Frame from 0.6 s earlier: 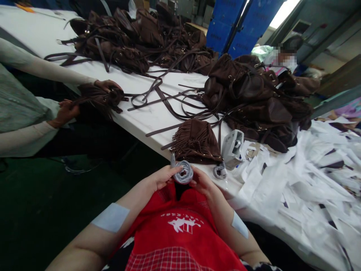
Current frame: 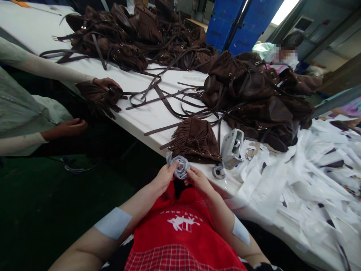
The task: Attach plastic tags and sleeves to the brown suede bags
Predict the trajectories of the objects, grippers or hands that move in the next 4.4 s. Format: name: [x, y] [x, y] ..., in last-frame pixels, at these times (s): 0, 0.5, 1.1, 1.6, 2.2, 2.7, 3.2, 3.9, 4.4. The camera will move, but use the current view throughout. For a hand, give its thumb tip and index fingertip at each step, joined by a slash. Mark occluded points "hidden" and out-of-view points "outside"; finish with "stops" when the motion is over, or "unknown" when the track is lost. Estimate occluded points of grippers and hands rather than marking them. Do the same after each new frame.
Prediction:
coiled strap in plastic sleeve: [180, 167] [180, 169] [185, 167] [199, 167] [203, 165] [197, 165] [193, 169] [187, 161] [186, 161]
small white and tan paper strip: hidden hidden hidden hidden hidden hidden hidden [200, 165] [193, 170]
left hand: [180, 161]/[181, 166] [173, 158]/[176, 171] [181, 163]/[179, 176] [193, 181]/[201, 168] [198, 179]/[202, 167] [196, 174]/[197, 168] [192, 173]/[190, 167] [184, 158]/[185, 156] [184, 160]/[185, 158]
right hand: [187, 170]/[183, 172] [187, 168]/[182, 171] [188, 170]/[186, 172] [201, 171]/[199, 175] [206, 171]/[200, 170] [216, 167]/[212, 171] [250, 165]/[248, 168] [216, 169]/[203, 165] [199, 174]/[197, 175]

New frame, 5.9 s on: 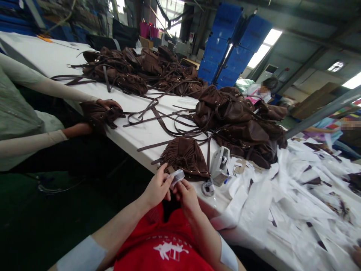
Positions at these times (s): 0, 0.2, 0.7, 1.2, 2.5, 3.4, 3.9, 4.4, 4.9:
coiled strap in plastic sleeve: [177, 178] [177, 178] [177, 177] [173, 177] [170, 183] [177, 178] stops
small white and tan paper strip: [171, 172] [171, 172] [171, 171] [172, 180] [172, 183] [176, 179] stops
piece of clear tape: hidden hidden hidden hidden hidden hidden [227, 168] [224, 177] [225, 177]
left hand: [174, 176]/[170, 165] [174, 174]/[170, 166] [175, 175]/[169, 166] [173, 172]/[170, 178] [175, 187]/[175, 187] [178, 182]/[177, 179] [179, 183]/[177, 179] [180, 182]/[179, 179] [179, 183]/[180, 179]
right hand: [178, 181]/[174, 184] [178, 180]/[175, 185] [180, 180]/[178, 186] [173, 197]/[176, 183] [178, 189]/[170, 182] [229, 174]/[228, 171] [228, 170]/[226, 173] [224, 178]/[222, 182] [224, 179]/[223, 182]

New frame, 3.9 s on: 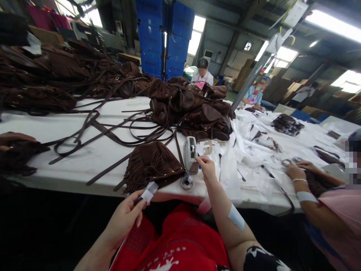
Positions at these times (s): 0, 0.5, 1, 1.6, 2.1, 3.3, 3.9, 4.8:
coiled strap in plastic sleeve: [148, 193] [150, 191] [149, 192] [150, 193] [149, 194] [149, 196] [145, 224] [135, 225]
piece of clear tape: [196, 156] [196, 164] [197, 164] [184, 174] [153, 199] hidden hidden hidden
left hand: [149, 198]/[149, 193] [150, 196]/[151, 191] [149, 199]/[151, 192] [150, 201]/[153, 194] [149, 201]/[152, 194] [151, 203]/[153, 195] [141, 241]/[150, 229] [131, 240]/[137, 234]
right hand: [196, 157]/[196, 160] [196, 166]/[196, 170] [197, 166]/[198, 169] [185, 176]/[187, 179] [150, 200]/[158, 205] [159, 200]/[151, 196] [159, 219]/[159, 216] [163, 183]/[160, 185]

